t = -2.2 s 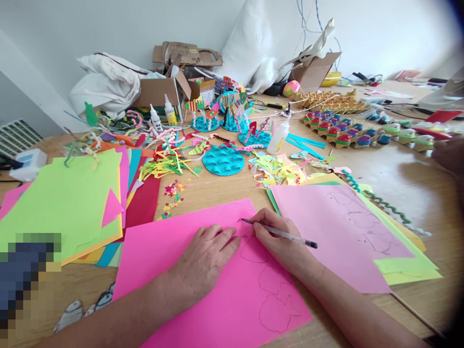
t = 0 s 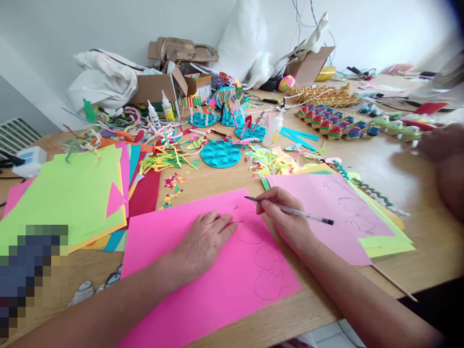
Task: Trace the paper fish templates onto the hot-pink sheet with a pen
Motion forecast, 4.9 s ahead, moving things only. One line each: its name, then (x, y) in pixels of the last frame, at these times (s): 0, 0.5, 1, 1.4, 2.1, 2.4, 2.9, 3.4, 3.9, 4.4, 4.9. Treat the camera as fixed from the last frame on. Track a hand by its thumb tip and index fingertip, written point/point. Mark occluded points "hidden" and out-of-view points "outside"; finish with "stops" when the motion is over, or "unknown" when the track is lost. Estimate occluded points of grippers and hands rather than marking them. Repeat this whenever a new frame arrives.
clear pen with black ends: (289, 210) (364, 297) (353, 335) (327, 304) (311, 295) (310, 295) (309, 295) (308, 296) (312, 299) (316, 299) (314, 285)
left hand: (225, 235)/(237, 227) (222, 234)/(233, 225) (246, 297)/(253, 293) (248, 285)/(257, 277) (252, 282)/(263, 269) (251, 281)/(263, 268) stops
right hand: (263, 203)/(259, 203) (308, 253)/(302, 252) (307, 302)/(299, 295) (292, 280)/(284, 277) (282, 271)/(276, 267) (280, 271)/(274, 268) (280, 272)/(273, 268) (280, 272)/(271, 268) (284, 272)/(278, 270) (286, 272)/(281, 270) (282, 264)/(276, 265)

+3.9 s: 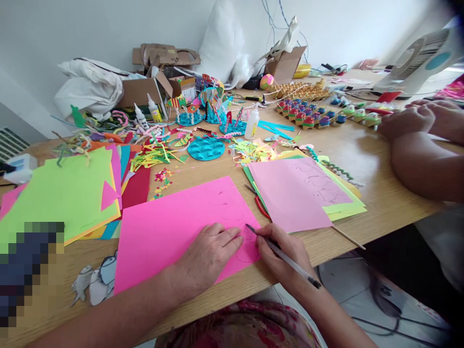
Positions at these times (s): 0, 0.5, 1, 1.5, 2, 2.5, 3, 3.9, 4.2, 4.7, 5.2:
clear pen with black ends: (281, 254) (284, 254) (282, 243) (281, 243) (280, 244) (281, 244) (280, 243) (281, 244) (281, 244) (282, 243) (287, 242)

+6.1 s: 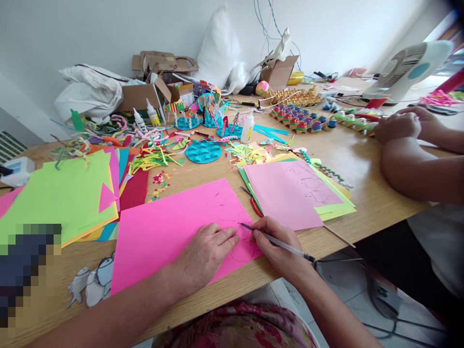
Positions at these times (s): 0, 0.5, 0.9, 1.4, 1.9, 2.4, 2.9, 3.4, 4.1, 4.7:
clear pen with black ends: (276, 242) (277, 242) (277, 241) (278, 242) (278, 242) (279, 243) (280, 242) (285, 240) (305, 262) (285, 274)
left hand: (228, 248)/(240, 240) (228, 249)/(241, 239) (229, 248)/(240, 239) (228, 248)/(240, 239) (228, 248)/(241, 239) (228, 249)/(240, 238) (228, 248)/(241, 239) (229, 248)/(240, 239) (224, 248)/(237, 240) (234, 273)/(241, 266)
right hand: (256, 232)/(251, 235) (255, 231)/(251, 234) (256, 231)/(252, 234) (257, 232)/(253, 234) (256, 232)/(253, 235) (257, 232)/(254, 237) (258, 231)/(255, 236) (260, 230)/(258, 233) (273, 247)/(270, 251) (256, 256)/(252, 259)

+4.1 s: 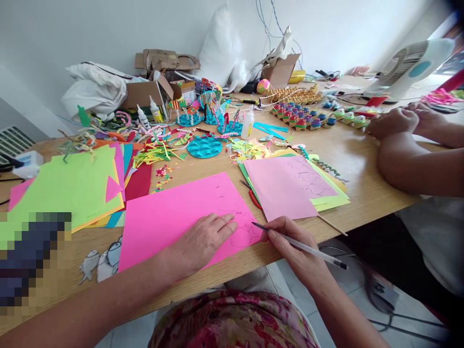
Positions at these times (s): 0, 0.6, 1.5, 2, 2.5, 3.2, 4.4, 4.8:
clear pen with black ends: (298, 245) (279, 256) (274, 257) (273, 258) (275, 260) (279, 260) (275, 254) (275, 254)
left hand: (224, 234)/(236, 228) (232, 257)/(239, 251) stops
right hand: (269, 232)/(266, 236) (253, 241)/(250, 243) (250, 243)/(246, 244) (250, 243)/(246, 246) (253, 243)/(249, 245) (257, 243)/(253, 245) (250, 240)/(247, 242) (250, 241)/(248, 245)

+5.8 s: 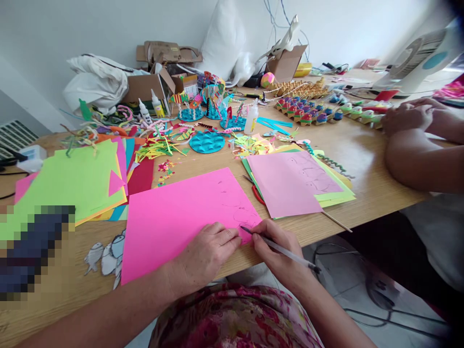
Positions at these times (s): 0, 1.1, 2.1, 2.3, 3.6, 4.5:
clear pen with black ends: (278, 247) (289, 245) (280, 247) stops

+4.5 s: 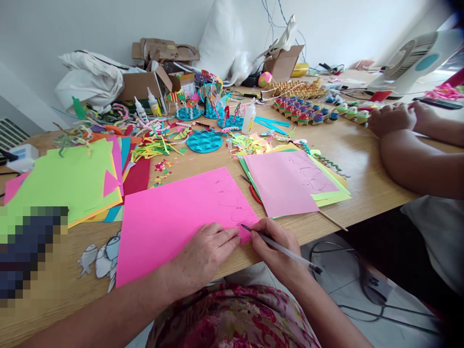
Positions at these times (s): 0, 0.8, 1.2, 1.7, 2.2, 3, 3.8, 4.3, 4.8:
clear pen with black ends: (280, 247) (278, 248) (279, 248) (279, 248) (280, 249) (281, 250) (311, 249) (293, 261) (290, 262)
left hand: (231, 251)/(243, 240) (231, 251)/(243, 239) (231, 251)/(242, 239) (231, 251)/(243, 239) (231, 251)/(242, 239) (230, 250)/(242, 239) (231, 249)/(241, 240) (227, 259)/(239, 248) (226, 259)/(241, 246)
right hand: (253, 232)/(252, 237) (253, 233)/(251, 237) (252, 233)/(252, 237) (253, 232)/(252, 237) (253, 234)/(253, 239) (254, 233)/(254, 239) (274, 232)/(273, 235) (261, 247)/(260, 253) (259, 248)/(257, 255)

